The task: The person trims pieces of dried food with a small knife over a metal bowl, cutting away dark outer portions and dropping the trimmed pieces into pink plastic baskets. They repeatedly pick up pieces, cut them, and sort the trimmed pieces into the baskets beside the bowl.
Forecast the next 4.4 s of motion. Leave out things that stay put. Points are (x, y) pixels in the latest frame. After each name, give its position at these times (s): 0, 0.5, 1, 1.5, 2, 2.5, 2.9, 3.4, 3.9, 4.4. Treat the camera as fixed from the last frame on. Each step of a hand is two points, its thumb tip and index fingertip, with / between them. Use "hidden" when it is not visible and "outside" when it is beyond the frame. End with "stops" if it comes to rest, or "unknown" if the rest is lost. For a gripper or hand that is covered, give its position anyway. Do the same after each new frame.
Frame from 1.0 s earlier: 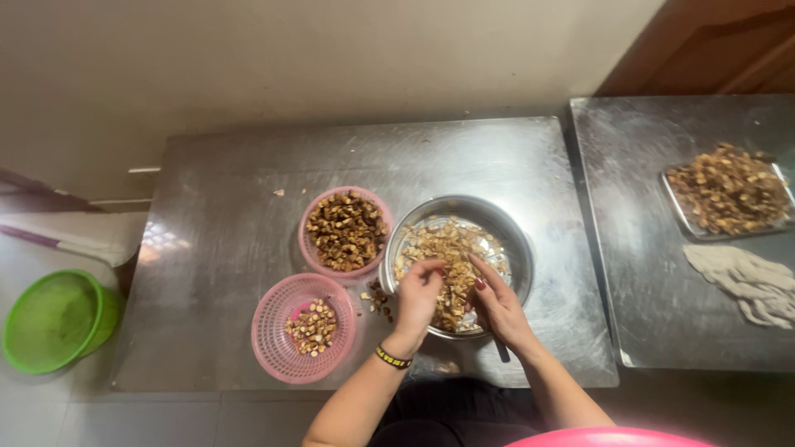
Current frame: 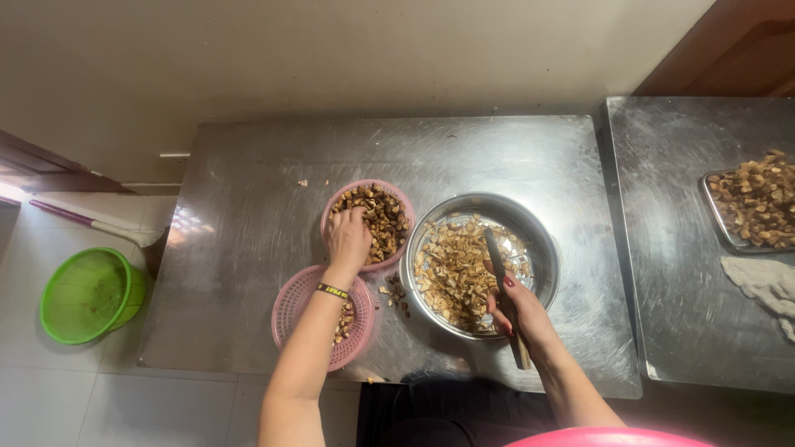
small knife: (506, 296) (453, 308) (420, 338) (394, 331) (389, 328) (400, 318) (424, 319) (462, 305) (469, 291) (468, 291)
small piece of dried food: hidden (367, 267) (388, 306) (375, 323) (380, 335) (390, 326) (386, 293) (440, 271) (447, 268) (447, 265)
left hand: (368, 218)/(368, 200) (372, 258)/(378, 256) (388, 315)/(391, 295) (389, 337)/(392, 321) (389, 336)/(397, 325) (392, 328)/(394, 321) (384, 301)/(389, 284) (441, 276)/(447, 262) (458, 275)/(460, 261) (456, 267)/(461, 253)
right hand: (507, 279)/(488, 264) (453, 299)/(439, 272) (411, 331)/(397, 293) (411, 349)/(396, 320) (406, 342)/(398, 325) (398, 316)/(395, 299) (420, 302)/(406, 277) (458, 303)/(456, 269) (469, 301)/(469, 268) (469, 298)/(467, 265)

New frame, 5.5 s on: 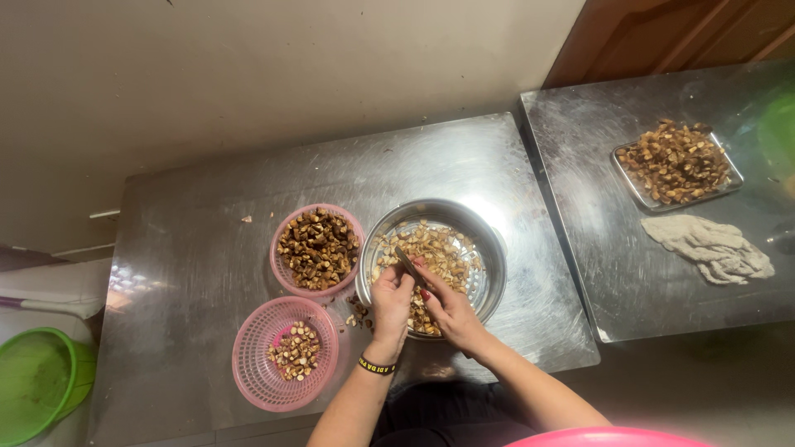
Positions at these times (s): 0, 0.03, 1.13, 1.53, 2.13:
small knife: (424, 287) (424, 287) (449, 283) (422, 285) (449, 293)
right hand: (425, 292)/(418, 263) (425, 290)/(419, 263) (446, 270)/(435, 251) (424, 296)/(420, 262) (441, 276)/(434, 252)

